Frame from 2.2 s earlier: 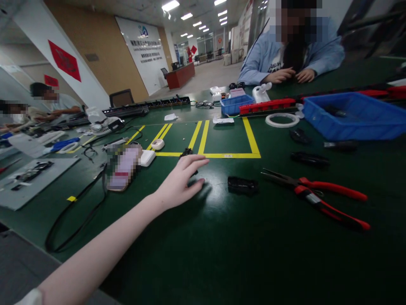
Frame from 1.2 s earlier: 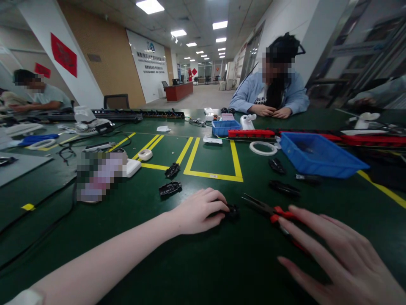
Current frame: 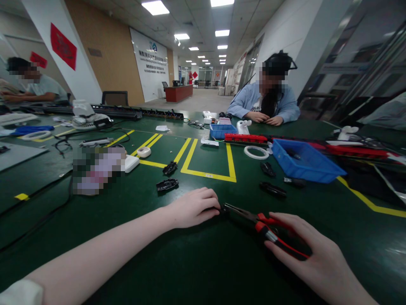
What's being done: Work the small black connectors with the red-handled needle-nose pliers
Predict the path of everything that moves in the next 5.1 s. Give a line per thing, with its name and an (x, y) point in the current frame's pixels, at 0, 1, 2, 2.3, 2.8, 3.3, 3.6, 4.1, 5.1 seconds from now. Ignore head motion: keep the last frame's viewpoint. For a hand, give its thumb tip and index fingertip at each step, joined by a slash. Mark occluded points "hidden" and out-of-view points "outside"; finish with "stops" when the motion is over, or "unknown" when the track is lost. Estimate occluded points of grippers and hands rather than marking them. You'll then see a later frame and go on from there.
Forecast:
left hand: (216, 213)/(219, 212) (216, 217)/(218, 216) (216, 219)/(221, 218) (216, 220)/(221, 218) (216, 219)/(220, 218) (216, 218)/(228, 208) (217, 217)/(228, 207) (217, 215)/(229, 208) (216, 217)/(225, 210)

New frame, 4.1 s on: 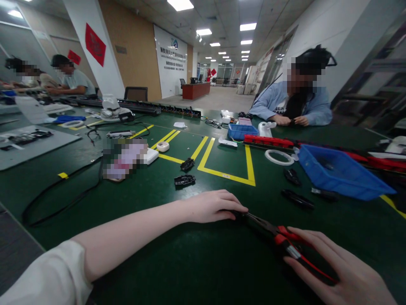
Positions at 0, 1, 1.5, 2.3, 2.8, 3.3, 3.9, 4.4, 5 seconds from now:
red-handled needle-nose pliers: (284, 237) hidden hidden (274, 232) (287, 223) (274, 213) (270, 235) (272, 228) (272, 229)
small black connector: (233, 215) (231, 212) (231, 213) (228, 213) (231, 214) (229, 209) (237, 208) (235, 218) (232, 226)
left hand: (235, 218)/(249, 213) (234, 218)/(243, 214) (235, 222)/(237, 215) (237, 230)/(235, 216) (235, 224)/(239, 217) (232, 218)/(241, 213) (232, 214)/(240, 213) (235, 229)/(240, 222) (236, 240)/(237, 228)

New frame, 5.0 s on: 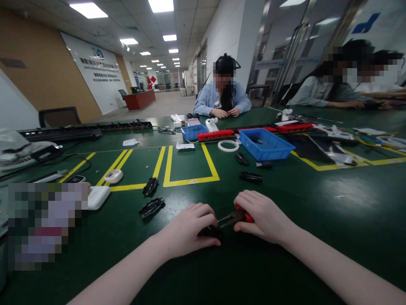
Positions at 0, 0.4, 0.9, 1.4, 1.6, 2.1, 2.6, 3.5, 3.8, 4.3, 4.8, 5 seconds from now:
red-handled needle-nose pliers: (241, 215) (242, 216) (244, 214) (244, 216) (244, 216) (247, 221) (247, 220) (247, 211) (251, 209) (243, 197) (238, 204) (238, 203)
small black connector: (211, 231) (213, 230) (219, 231) (219, 235) (220, 234) (219, 235) (215, 230) (210, 226) (209, 224) (210, 222) (207, 216) (207, 219)
left hand: (219, 244)/(216, 230) (215, 236)/(218, 229) (215, 234)/(222, 230) (214, 237)/(223, 233) (214, 237)/(223, 233) (218, 238)/(226, 229) (212, 230)/(222, 229) (215, 236)/(215, 229) (214, 233)/(217, 223) (214, 230)/(217, 223) (213, 226)/(213, 219) (213, 230)/(209, 219)
right hand: (228, 223)/(238, 213) (230, 225)/(239, 215) (236, 220)/(242, 213) (234, 219)/(243, 216) (234, 217)/(242, 217) (236, 213)/(246, 218) (239, 206)/(248, 214) (242, 200)/(243, 203) (257, 223)/(248, 193) (244, 204)/(243, 194) (243, 210)/(239, 195) (243, 209)/(238, 192)

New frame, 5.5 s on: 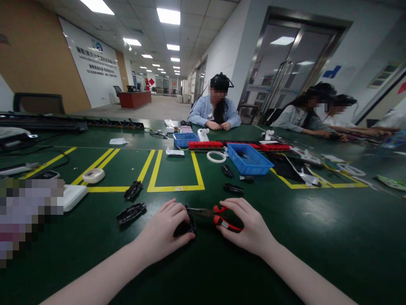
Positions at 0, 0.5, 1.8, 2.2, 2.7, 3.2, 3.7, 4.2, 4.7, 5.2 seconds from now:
red-handled needle-nose pliers: (219, 216) (221, 218) (219, 223) stops
left hand: (191, 233)/(189, 227) (187, 227)/(189, 221) (187, 231)/(187, 226) (185, 233)/(189, 225) (187, 234)/(189, 223) (189, 237)/(195, 204) (192, 238)/(194, 209) (192, 236)/(186, 221) (193, 237)/(186, 225) (193, 234)/(188, 222)
right hand: (222, 223)/(219, 204) (224, 224)/(220, 206) (223, 230)/(218, 213) stops

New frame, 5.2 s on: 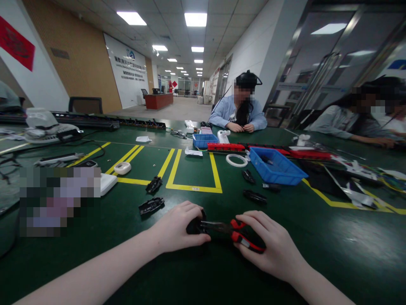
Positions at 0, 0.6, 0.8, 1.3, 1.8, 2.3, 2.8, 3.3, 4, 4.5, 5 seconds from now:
right hand: (242, 238)/(236, 217) (242, 238)/(235, 217) (241, 238)/(235, 217) (241, 238)/(236, 217) (238, 242)/(233, 222) (239, 243)/(234, 222) (238, 243)/(234, 221) (238, 244)/(232, 224) (239, 243)/(233, 223) (239, 242)/(233, 221) (237, 245)/(232, 224)

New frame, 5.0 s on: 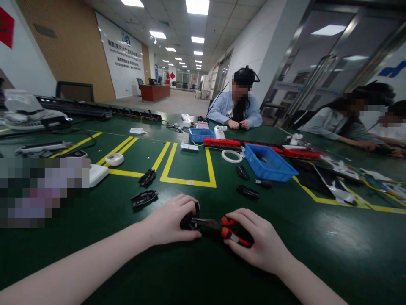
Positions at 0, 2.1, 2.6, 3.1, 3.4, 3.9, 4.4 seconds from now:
red-handled needle-nose pliers: (227, 228) hidden hidden hidden (239, 208) (233, 210) (230, 215)
left hand: (198, 234)/(194, 220) (199, 234)/(194, 213) (199, 234)/(194, 212) (201, 236)/(194, 214) (201, 239)/(193, 216) (202, 237)/(191, 218) (201, 238)/(191, 219)

